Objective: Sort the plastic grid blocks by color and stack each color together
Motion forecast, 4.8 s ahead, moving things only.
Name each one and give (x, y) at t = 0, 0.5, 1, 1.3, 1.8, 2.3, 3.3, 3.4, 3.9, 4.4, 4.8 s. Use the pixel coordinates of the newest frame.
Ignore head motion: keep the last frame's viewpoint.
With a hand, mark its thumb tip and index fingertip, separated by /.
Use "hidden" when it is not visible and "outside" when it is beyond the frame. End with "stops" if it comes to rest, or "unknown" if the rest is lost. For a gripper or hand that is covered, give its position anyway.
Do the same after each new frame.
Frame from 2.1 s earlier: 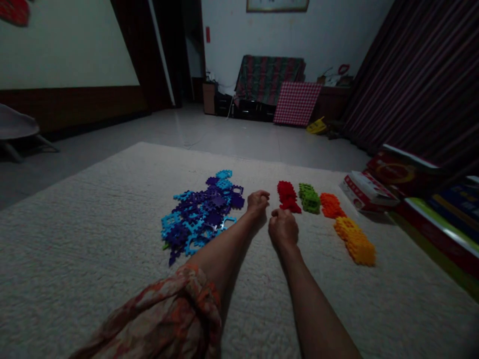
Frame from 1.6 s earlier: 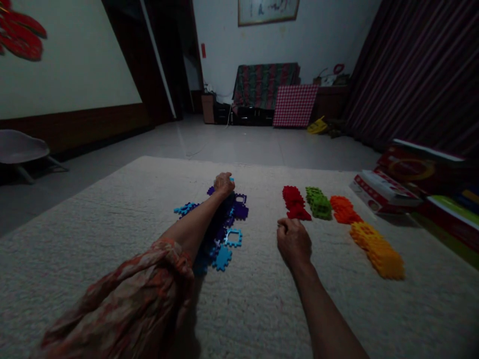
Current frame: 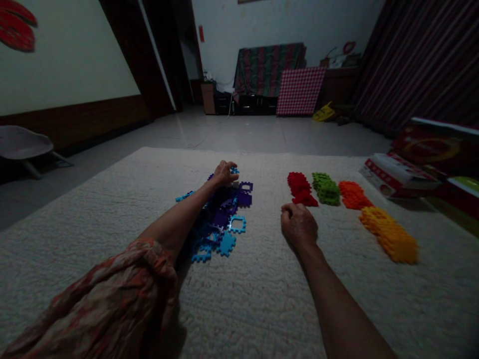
stack of light blue grid blocks: (233, 174) (264, 196) (264, 203) stops
small light blue grid block: hidden hidden hidden hidden (225, 197) (233, 195) (256, 201) (258, 207) (258, 210) (267, 214) (267, 214)
left hand: (235, 176)/(235, 167) (270, 194)/(268, 185) (231, 190)/(235, 186) (228, 203)/(231, 194) (217, 198)/(223, 194) (225, 197)/(235, 189) (262, 192)/(262, 184) (260, 194)/(261, 186) (261, 197)/(264, 189) (254, 195)/(259, 189) (187, 194)/(195, 189)
right hand: (288, 212)/(282, 210) (287, 211)/(282, 208) (287, 212)/(281, 208) (282, 223)/(278, 216) (281, 228)/(276, 221) (281, 227)/(276, 221) (282, 227)/(277, 221) (281, 227)/(276, 221) (261, 232)/(255, 230) (269, 229)/(263, 226) (255, 236)/(249, 230)

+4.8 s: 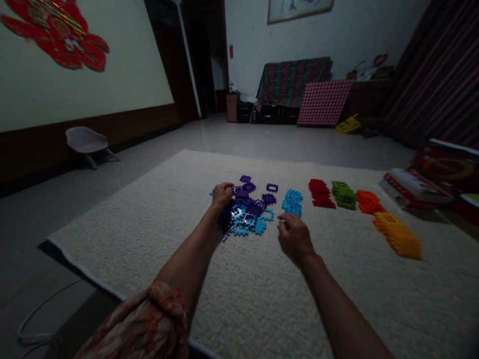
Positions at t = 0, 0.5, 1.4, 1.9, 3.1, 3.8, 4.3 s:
light blue toothed grid block: (222, 191) (218, 192) (267, 213) (274, 213) (291, 219) hidden hidden
left hand: (230, 188)/(234, 185) (219, 193)/(221, 189) (261, 211)/(268, 203) (268, 211)/(275, 207) (250, 203)/(256, 198) (249, 212)/(253, 200) (249, 208)/(252, 192)
right hand: (283, 223)/(277, 219) (259, 229)/(263, 211) (275, 211)/(277, 206) (273, 214)/(273, 207) (266, 220)/(262, 212) (277, 215)/(274, 206) (262, 224)/(257, 213)

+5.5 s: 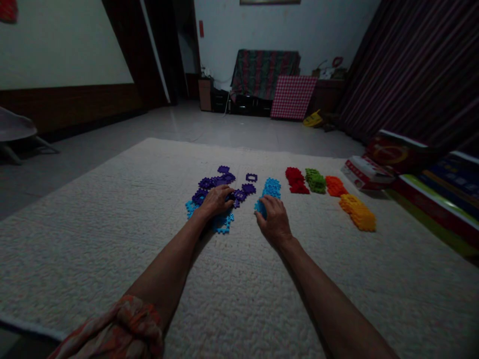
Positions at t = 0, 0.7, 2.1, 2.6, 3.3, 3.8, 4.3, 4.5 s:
light blue solid square block: (259, 209) (262, 203) (263, 200) (263, 200) (263, 200) hidden hidden hidden
bunch of light blue grid blocks: hidden hidden (217, 203) (217, 203) (229, 193) (238, 194) (234, 193) (234, 192)
left hand: (231, 201)/(235, 192) (214, 196)/(214, 186) (207, 199)/(213, 193) (207, 199)/(211, 194) (231, 187)/(227, 186) (223, 196)/(229, 192) (223, 192)/(226, 189) (222, 193)/(226, 190)
right hand: (258, 211)/(258, 200) (259, 204)/(261, 195) (216, 209)/(219, 200) (219, 207)/(219, 198) (237, 194)/(234, 190) (245, 191)/(243, 186) (240, 188)/(239, 184) (240, 187)/(240, 184)

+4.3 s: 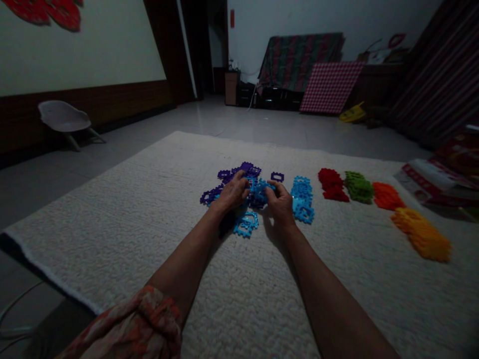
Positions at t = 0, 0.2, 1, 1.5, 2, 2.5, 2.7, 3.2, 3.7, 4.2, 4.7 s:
bunch of light blue grid blocks: (258, 192) (258, 192) (288, 198) (301, 203) (302, 201) (304, 198) (304, 198) (304, 198) hidden hidden hidden
light blue arch frame blocks: (246, 223) (246, 223) (246, 223) (246, 223) (246, 223) (242, 224) (244, 225) (269, 213) (303, 205) (302, 208) (317, 222)
left hand: (245, 191)/(249, 187) (244, 191)/(249, 188) (246, 191)/(255, 186) (246, 206)/(243, 201) unknown
right hand: (266, 188)/(265, 183) (265, 187)/(265, 184) (288, 192)/(291, 189) (306, 187)/(308, 184) (311, 186)/(312, 184) (245, 225)/(240, 213) (246, 227)/(241, 212) (270, 212)/(266, 202) (312, 206)/(306, 192) (309, 211)/(301, 201) (221, 224)/(221, 213)

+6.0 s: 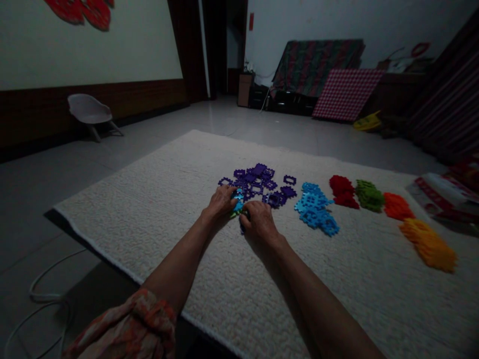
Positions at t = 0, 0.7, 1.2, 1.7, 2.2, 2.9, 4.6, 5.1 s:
bunch of light blue blocks with a green piece: (238, 203) (235, 202) (232, 204) (233, 202) (243, 201) (306, 212) (314, 222) (314, 222)
left hand: (234, 198)/(236, 189) (233, 198)/(234, 179) (229, 190)/(230, 182) (231, 190)/(229, 180) (239, 192)/(240, 184) (298, 204)/(294, 195) (290, 184)/(291, 185) (322, 186)/(321, 190)
right hand: (242, 215)/(242, 212) (237, 214)/(235, 201) (234, 213)/(233, 206) (238, 210)/(230, 205) (248, 207)/(242, 203) (306, 230)/(304, 208) (309, 229)/(310, 215) (313, 228)/(314, 215)

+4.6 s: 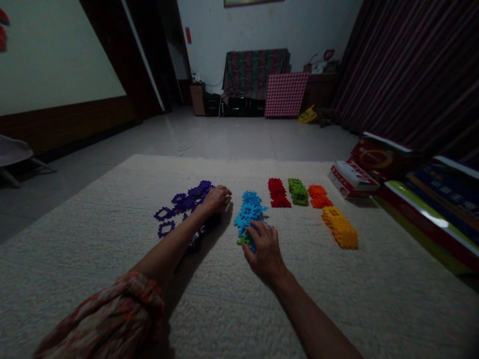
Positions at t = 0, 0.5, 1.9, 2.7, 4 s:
left hand: (230, 198)/(232, 197) (258, 193)/(260, 195) (251, 195)/(253, 198) (246, 183)/(253, 191) (242, 181)/(250, 186)
right hand: (246, 243)/(244, 229) (249, 242)/(247, 228) (248, 230)/(246, 221) (269, 210)/(268, 210) (265, 212)/(264, 214)

